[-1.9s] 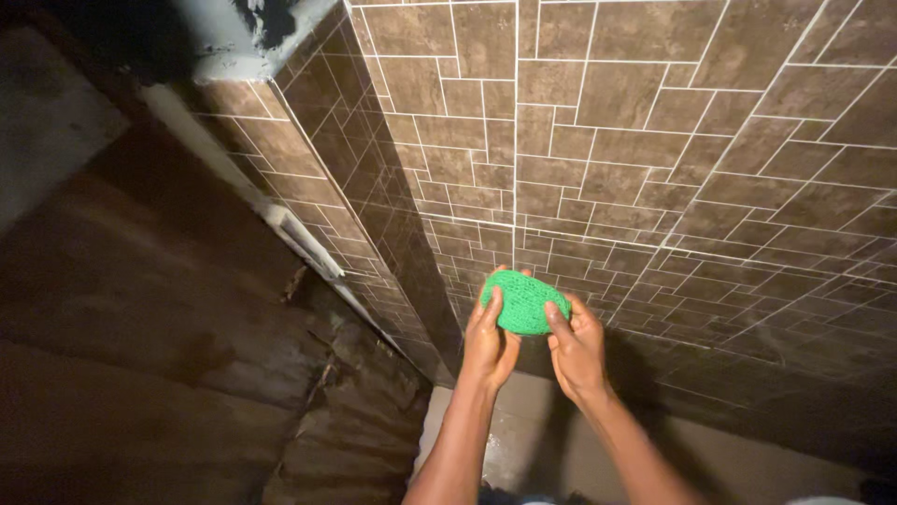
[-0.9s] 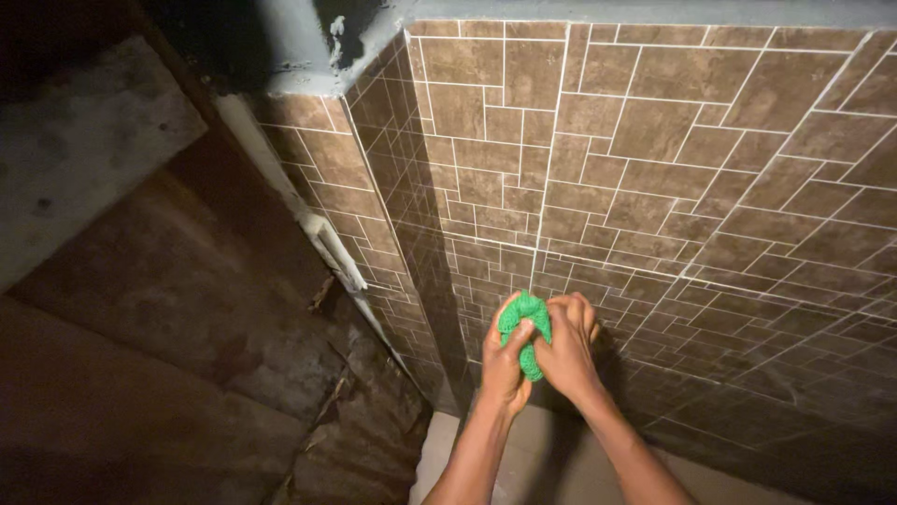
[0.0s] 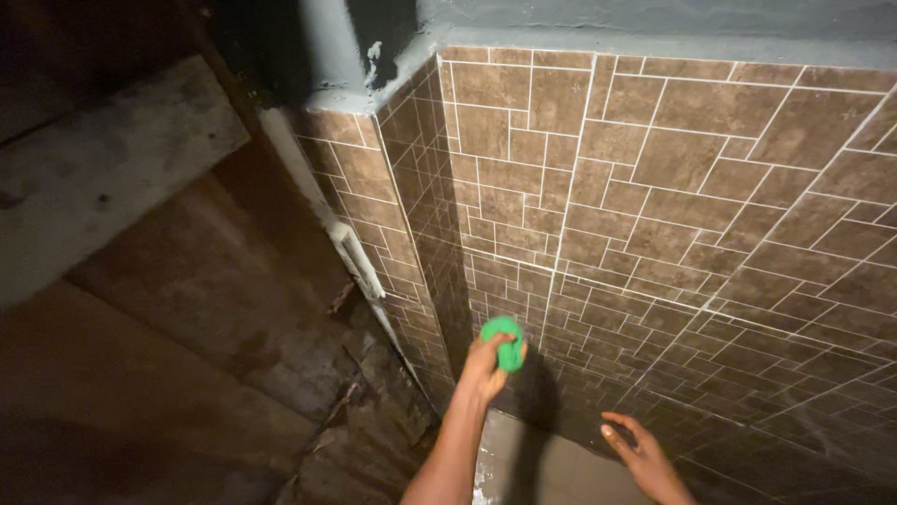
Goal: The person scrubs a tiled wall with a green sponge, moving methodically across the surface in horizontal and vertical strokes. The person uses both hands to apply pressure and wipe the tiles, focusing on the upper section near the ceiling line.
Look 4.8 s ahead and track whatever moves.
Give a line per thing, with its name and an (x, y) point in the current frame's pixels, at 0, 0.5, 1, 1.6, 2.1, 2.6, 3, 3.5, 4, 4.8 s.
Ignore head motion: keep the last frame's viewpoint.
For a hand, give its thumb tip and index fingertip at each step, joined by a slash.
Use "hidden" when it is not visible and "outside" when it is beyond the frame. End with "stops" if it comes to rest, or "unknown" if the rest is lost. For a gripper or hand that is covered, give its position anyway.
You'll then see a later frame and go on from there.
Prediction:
green mesh sponge: (503, 342) (492, 52) (555, 52) (802, 86) outside outside outside outside (638, 136) (527, 162)
left hand: (510, 328)/(508, 317) (529, 76)/(498, 20) (620, 85)/(572, 18) (895, 115)/(880, 46) outside outside outside outside (667, 162)/(676, 122) (572, 179)/(536, 139)
right hand: (605, 428)/(603, 412) (668, 317)/(676, 280) unknown

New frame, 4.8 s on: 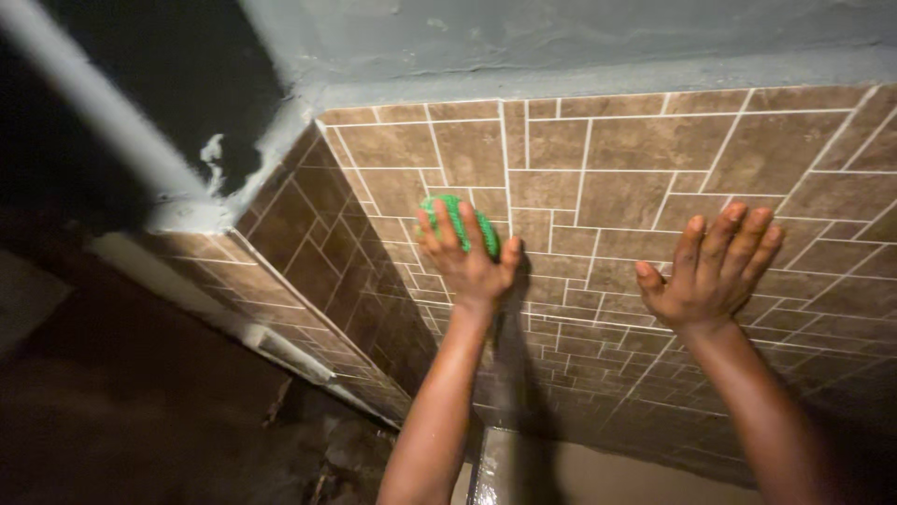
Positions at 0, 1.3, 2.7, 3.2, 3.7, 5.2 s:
green mesh sponge: (460, 229) outside outside (761, 283) (504, 264) (835, 333)
left hand: (515, 236)/(463, 202) outside (751, 424)/(769, 402) (591, 352)/(599, 334) (435, 334)/(451, 309) (751, 362)/(739, 329)
right hand: (643, 266)/(699, 220) outside outside (706, 292)/(777, 277) (490, 286)/(493, 257) (863, 364)/(806, 336)

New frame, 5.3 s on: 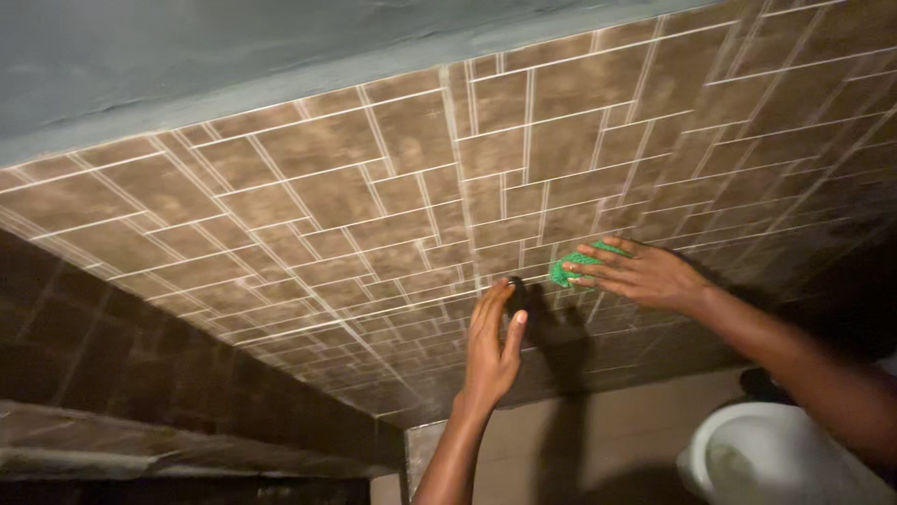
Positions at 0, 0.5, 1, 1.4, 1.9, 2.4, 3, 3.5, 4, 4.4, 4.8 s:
green mesh sponge: (587, 264) (705, 236) outside outside (692, 2) (407, 75) (40, 152) outside (274, 205) (511, 152) (668, 119)
left hand: (521, 315)/(509, 286) (541, 306)/(522, 273) (554, 311)/(532, 275) (561, 312)/(538, 272) (455, 257)/(396, 213) (330, 237)/(265, 177) (149, 323)/(33, 283) (60, 406)/outside (273, 325)/(218, 281) (464, 282)/(412, 223) (532, 260)/(487, 208)
right hand: (615, 283)/(569, 274) (694, 259)/(700, 232) (840, 122)/outside (892, 39)/outside (632, 65)/outside (382, 129)/(383, 52) (93, 208)/outside (67, 269)/outside (296, 237)/(247, 202) (484, 192)/(505, 141) (629, 157)/(678, 110)

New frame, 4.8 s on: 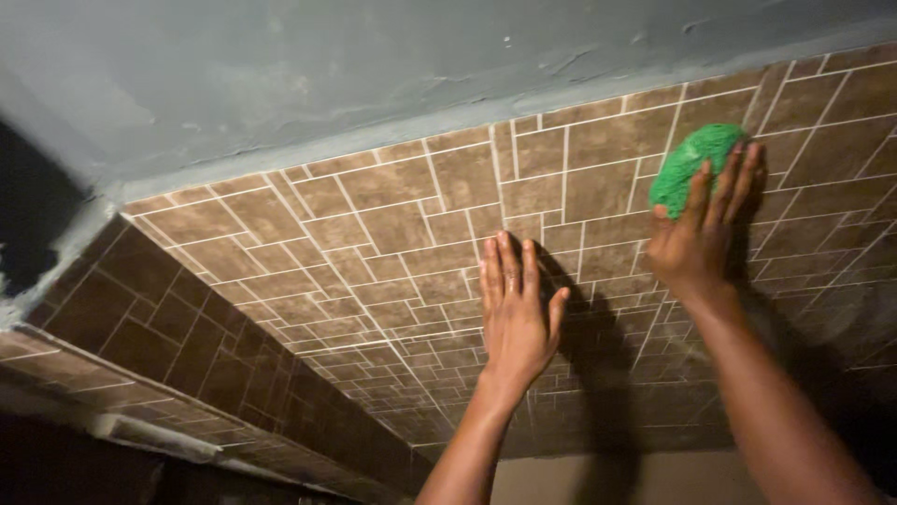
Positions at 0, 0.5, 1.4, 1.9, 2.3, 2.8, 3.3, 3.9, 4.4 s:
green mesh sponge: (698, 168) outside (632, 230) (448, 263) (311, 291) (266, 317) (392, 319) (612, 276) (859, 268)
left hand: (564, 289)/(524, 239) (564, 284)/(526, 238) (503, 310)/(471, 265) (350, 352)/(300, 321) (263, 386)/(229, 358) (247, 406)/(224, 363) (275, 390)/(257, 362) (513, 353)/(501, 311) (517, 350)/(507, 309)
right hand: (663, 201)/(706, 161) (845, 184)/outside (599, 253)/(640, 223) (423, 288)/(440, 259) (314, 317)/(293, 287) (273, 345)/(250, 313) (387, 347)/(378, 315) (581, 296)/(622, 264) (800, 276)/(860, 268)

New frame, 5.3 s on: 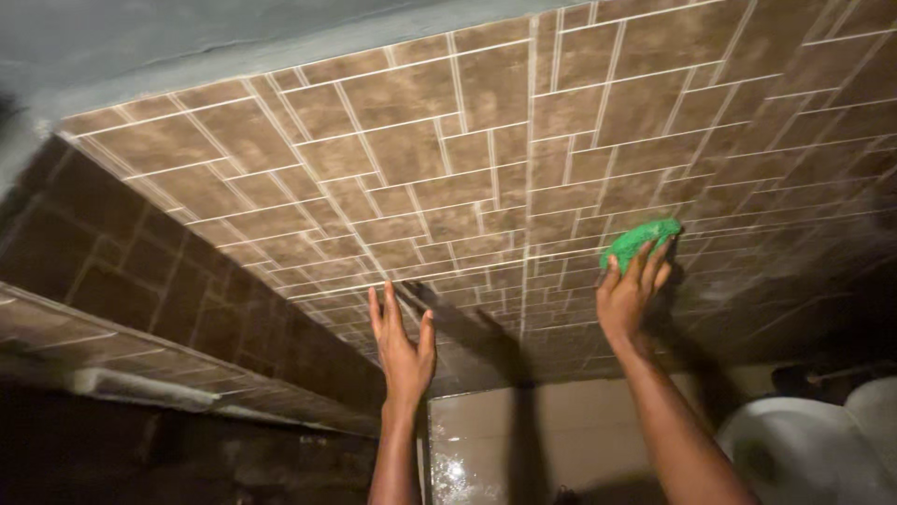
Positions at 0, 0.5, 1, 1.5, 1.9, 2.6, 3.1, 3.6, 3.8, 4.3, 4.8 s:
green mesh sponge: (641, 244) (462, 280) (306, 289) (215, 272) (20, 141) (162, 108) (426, 46) (674, 7) outside outside (724, 79)
left hand: (428, 314)/(386, 281) (333, 363)/(285, 334) (318, 397)/(269, 364) (316, 402)/(269, 369) (332, 378)/(279, 345) (204, 189)/(124, 150) (391, 107)/(311, 40) (519, 74)/(465, 6) (513, 68)/(455, 6) (517, 69)/(456, 8) (512, 99)/(468, 21)
right hand: (613, 258)/(648, 237) (455, 307)/(462, 272) (323, 309)/(294, 287) (245, 286)/(196, 267) (65, 193)/outside (204, 148)/(132, 74) (449, 81)/(420, 13) (647, 51)/outside (776, 32)/outside outside (669, 119)/(757, 46)

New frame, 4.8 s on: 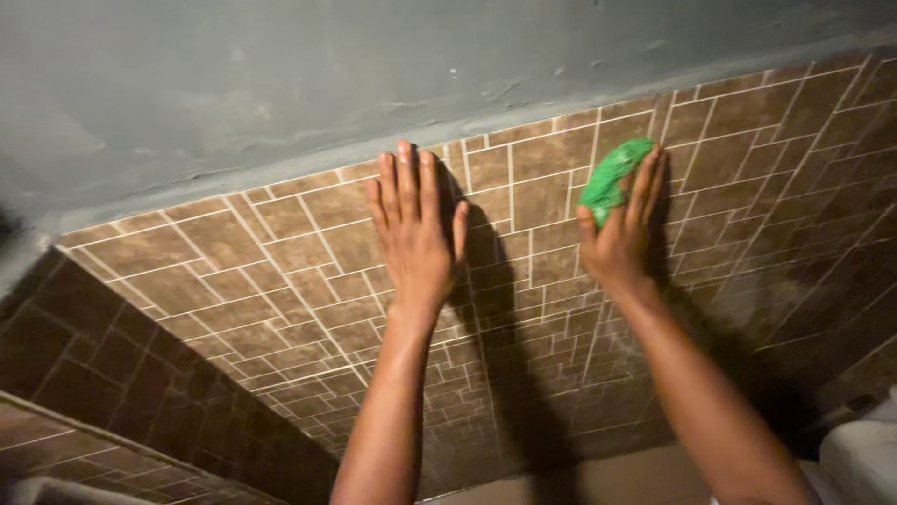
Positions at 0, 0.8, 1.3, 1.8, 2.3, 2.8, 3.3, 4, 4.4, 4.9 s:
green mesh sponge: (617, 178) (239, 271) (154, 309) (293, 292) (499, 234) (710, 178) (774, 211) (535, 274) (385, 320) (246, 367)
left hand: (462, 202)/(424, 156) (205, 347)/(190, 325) (145, 399)/(124, 366) (265, 356)/(246, 326) (411, 320)/(386, 286) (415, 308)/(384, 280) (418, 309)/(379, 284) (412, 394)/(383, 365) (348, 437)/(319, 410) (332, 503)/(305, 475)
right hand: (585, 208)/(634, 156) (233, 305)/(229, 256) (181, 341)/(145, 299) (299, 318)/(290, 280) (479, 262)/(510, 219) (674, 196)/(747, 165) (731, 226)/(801, 211) (509, 294)/(547, 260) (366, 342)/(383, 308) (265, 389)/(230, 363)

